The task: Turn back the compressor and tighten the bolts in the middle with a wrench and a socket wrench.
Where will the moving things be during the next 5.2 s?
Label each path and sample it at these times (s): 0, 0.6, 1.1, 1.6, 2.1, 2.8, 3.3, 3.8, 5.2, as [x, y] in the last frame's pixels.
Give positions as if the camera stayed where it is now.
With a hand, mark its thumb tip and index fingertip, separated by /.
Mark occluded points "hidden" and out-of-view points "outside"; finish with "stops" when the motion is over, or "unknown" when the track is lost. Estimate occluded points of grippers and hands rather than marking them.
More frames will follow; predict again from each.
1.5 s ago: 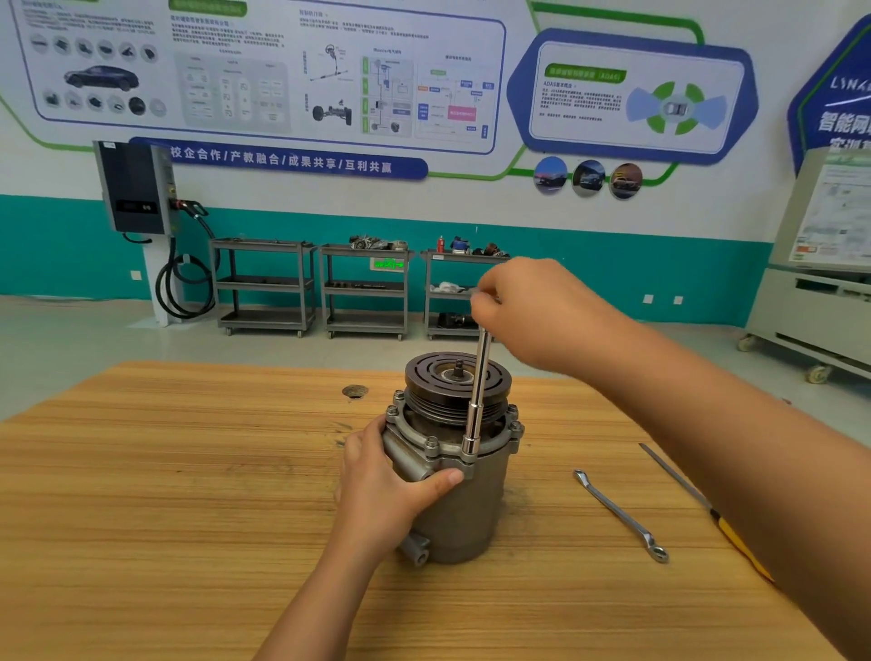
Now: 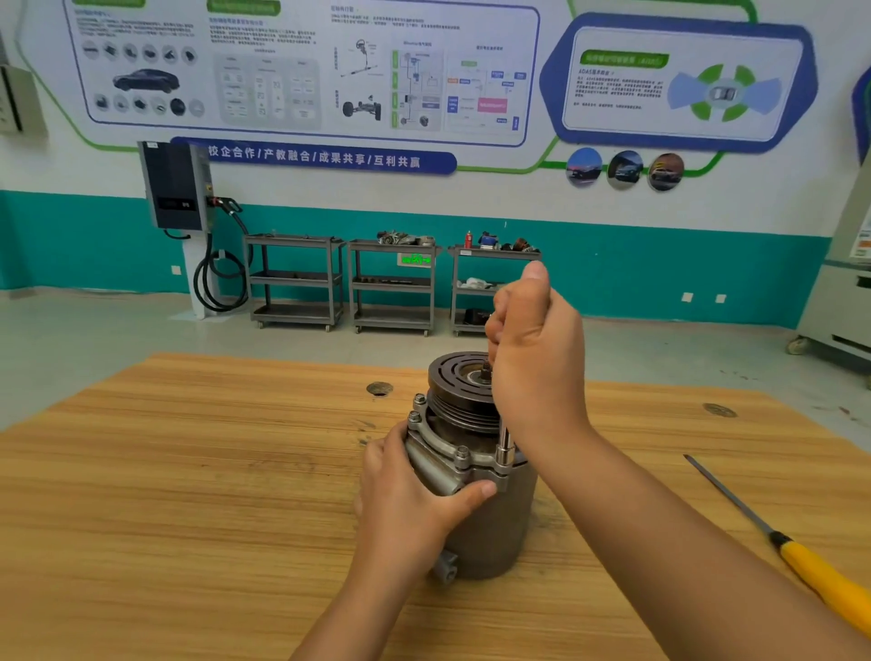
gray metal compressor with pulley: [480, 466] [488, 467] [487, 476] [488, 481] [488, 483] [487, 483] [487, 482] [486, 491] [493, 517]
L-shaped chrome socket wrench: [505, 423] [556, 362] [574, 369] [579, 372] [570, 371] [570, 377] [567, 373] [569, 374] [562, 358]
left hand: [494, 478]/[404, 407] [542, 521]/[426, 449] [554, 541]/[449, 460] [514, 531]/[395, 403] [503, 538]/[415, 413] [501, 535]/[412, 413] [502, 532]/[411, 408] [519, 530]/[404, 432] [458, 570]/[429, 422]
right hand: [524, 259]/[498, 327] [605, 251]/[588, 304] [622, 253]/[593, 314] [630, 264]/[605, 312] [599, 260]/[565, 311] [534, 264]/[508, 282] [525, 271]/[531, 316] [539, 264]/[544, 308] [547, 269]/[519, 270]

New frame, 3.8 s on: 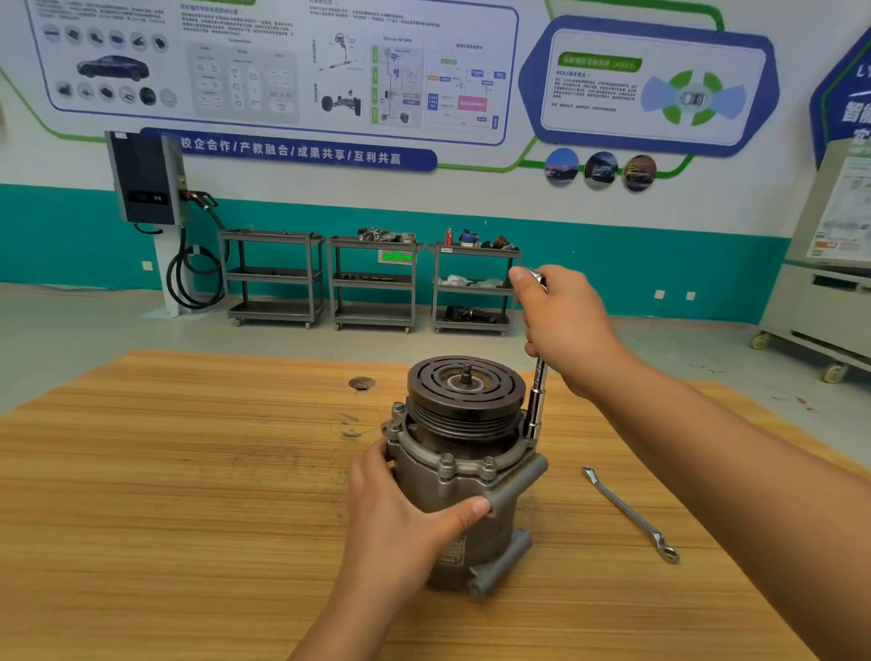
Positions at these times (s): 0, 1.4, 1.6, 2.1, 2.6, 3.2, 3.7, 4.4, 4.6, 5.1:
gray metal compressor with pulley: [464, 473] [470, 494] stops
L-shaped chrome socket wrench: [540, 363] [534, 348] [540, 350] [542, 363] [546, 360] [547, 357] [576, 378] [571, 376] [579, 379] [572, 377]
left hand: [493, 506]/[387, 420] [438, 539]/[410, 410] [432, 523]/[415, 409] [419, 493]/[431, 411] [420, 509]/[430, 411] [418, 515]/[425, 412] [422, 520]/[421, 417] [429, 529]/[422, 418] [429, 536]/[422, 418] [428, 539]/[421, 421]
right hand: [513, 261]/[517, 302] [520, 266]/[494, 266] [526, 268]/[528, 282] [516, 265]/[551, 297] [554, 268]/[544, 285] [554, 278]/[551, 287] [612, 283]/[597, 301] [632, 287]/[568, 292] [579, 301]/[560, 323] [575, 275]/[557, 283]

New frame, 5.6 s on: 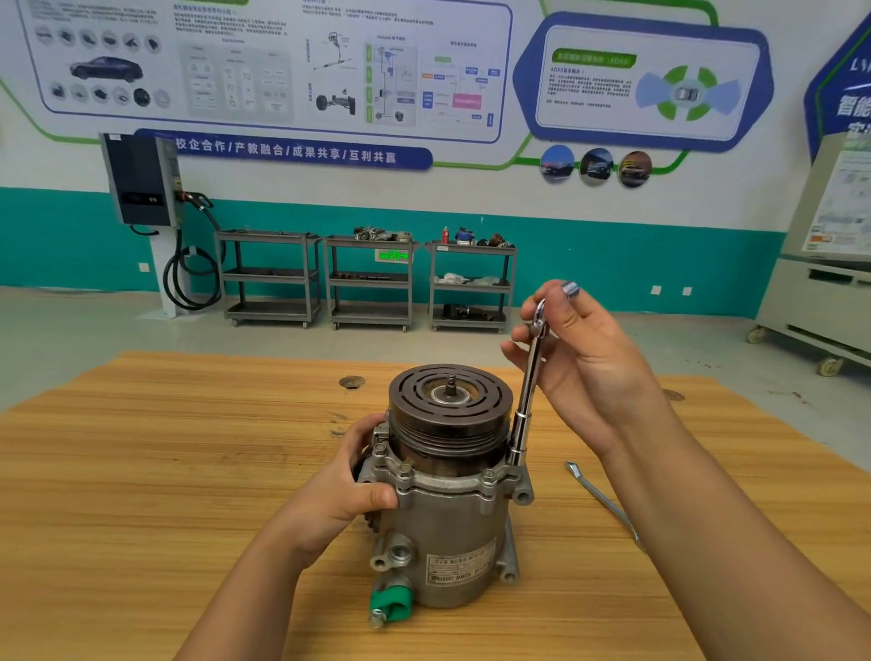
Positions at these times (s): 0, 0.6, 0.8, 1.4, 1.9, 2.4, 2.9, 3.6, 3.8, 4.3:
L-shaped chrome socket wrench: [531, 373] [523, 377] [550, 307] [533, 372] [517, 387] [517, 393] [528, 385] [516, 385] stops
left hand: [399, 538]/[402, 417] [416, 549]/[392, 423] [427, 552]/[380, 428] stops
right hand: [547, 293]/[531, 296] [526, 283]/[554, 301] [519, 283]/[541, 303] [558, 261]/[528, 304] [576, 274]/[495, 326] [491, 289]/[503, 346] [595, 290]/[529, 270] [516, 298]/[490, 308] [527, 309]/[500, 302] [520, 315]/[510, 284]

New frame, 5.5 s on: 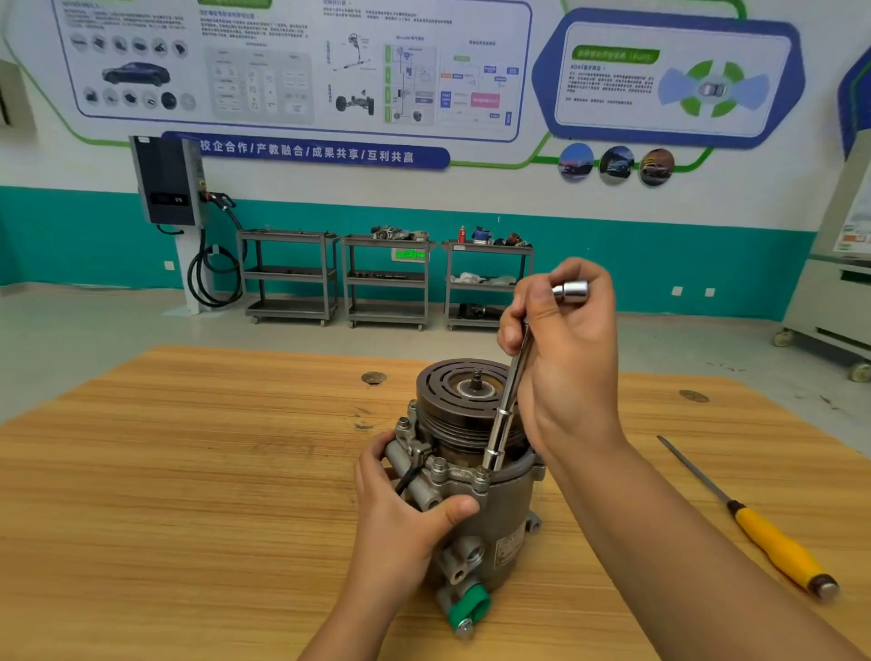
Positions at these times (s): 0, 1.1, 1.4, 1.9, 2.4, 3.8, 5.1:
gray metal compressor with pulley: [470, 484] [468, 486] [468, 483] [469, 481] [467, 480] [490, 488] [489, 490]
L-shaped chrome socket wrench: [514, 376] [493, 405] [502, 384] [494, 384] [489, 395] [557, 387] [558, 387]
left hand: [493, 513]/[398, 424] [485, 509]/[397, 426] [483, 510]/[396, 426] [484, 510]/[397, 423] [487, 507]/[391, 424] [517, 550]/[412, 427] [502, 540]/[430, 416]
right hand: [526, 283]/[548, 278] [471, 286]/[444, 297] [523, 274]/[479, 297] [503, 281]/[482, 289] [494, 265]/[482, 305] [536, 262]/[545, 308] [602, 294]/[561, 305]

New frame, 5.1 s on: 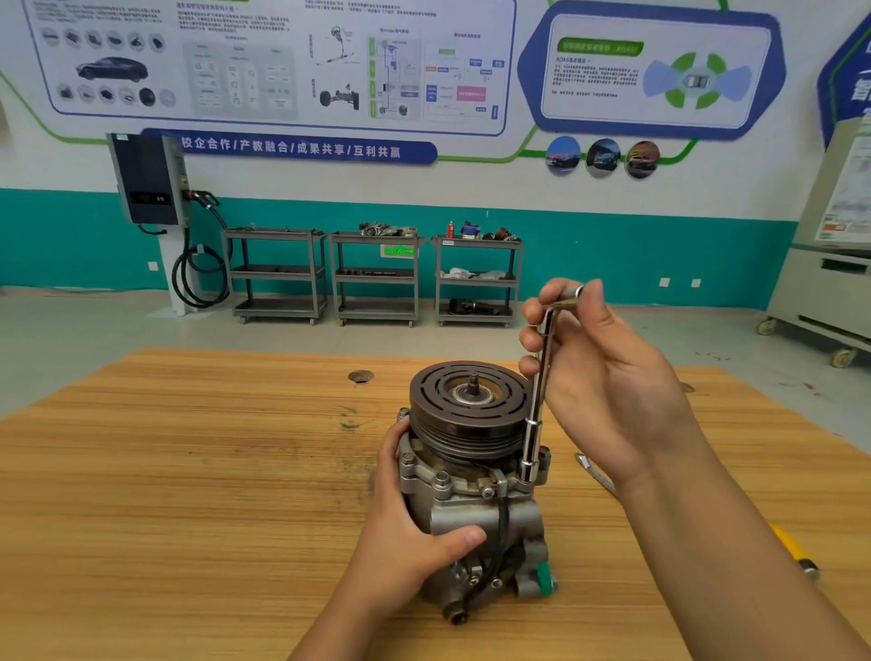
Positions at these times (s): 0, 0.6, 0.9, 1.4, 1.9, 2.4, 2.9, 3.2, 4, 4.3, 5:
gray metal compressor with pulley: [474, 488] [472, 488] [472, 487] [488, 491] [494, 493] [492, 495] [493, 495] [491, 493] [489, 490] [494, 488] [499, 483]
L-shaped chrome socket wrench: [539, 382] [533, 390] [529, 399] [558, 373] [537, 408] [536, 426] [525, 455] [558, 407] [516, 450] [547, 420] [521, 411]
left hand: [487, 538]/[412, 414] [487, 539]/[411, 414] [487, 533]/[412, 416] [558, 544]/[437, 433] [581, 547]/[451, 441] [564, 562]/[450, 445] [558, 554]/[449, 445] [574, 539]/[448, 446] [532, 524]/[469, 457] [562, 537]/[500, 471] [479, 496]/[421, 401]
right hand: [582, 286]/[540, 299] [537, 283]/[522, 327] [522, 288]/[515, 327] [612, 224]/[574, 289] [547, 284]/[529, 334] [516, 290]/[527, 345] [497, 273]/[521, 355] [545, 252]/[572, 324] [487, 280]/[514, 348] [520, 275]/[551, 348] [517, 280]/[563, 348]

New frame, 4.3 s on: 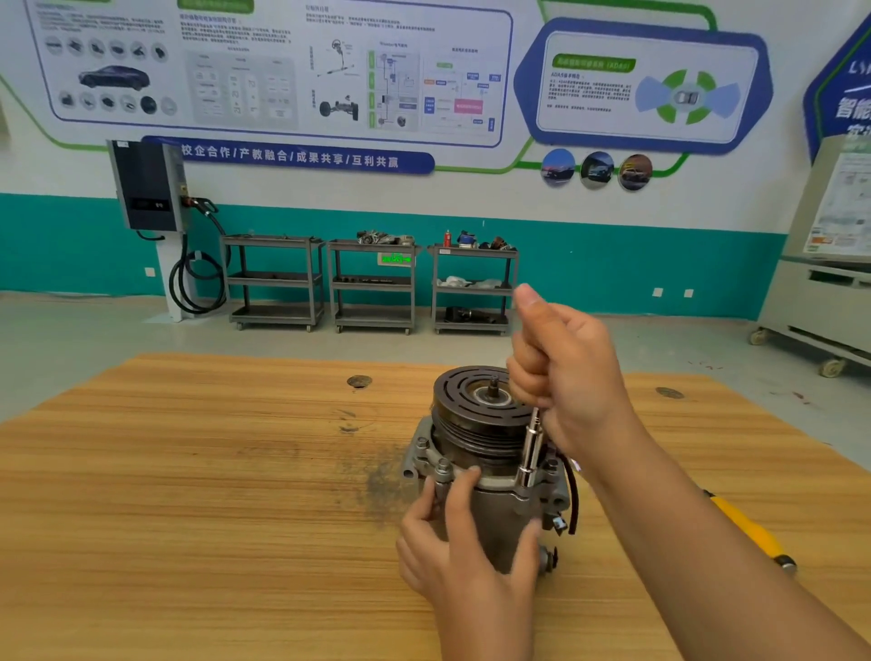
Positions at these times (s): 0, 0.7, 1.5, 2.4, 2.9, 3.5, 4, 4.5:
L-shaped chrome socket wrench: [536, 416] [512, 407] [541, 397] [540, 420] [554, 422] [570, 387] [559, 397] [575, 381]
left hand: [552, 531]/[494, 467] [474, 490]/[419, 402] [502, 487]/[412, 434] [510, 492]/[411, 444] [593, 542]/[468, 484] [513, 543]/[411, 414] [508, 548]/[407, 405] [534, 545]/[404, 419]
right hand: [512, 284]/[540, 350] [510, 288]/[551, 350] [555, 284]/[525, 334] [530, 277]/[523, 279] [529, 281]/[517, 290] [567, 278]/[533, 295] [539, 281]/[520, 313] [571, 254]/[555, 292]

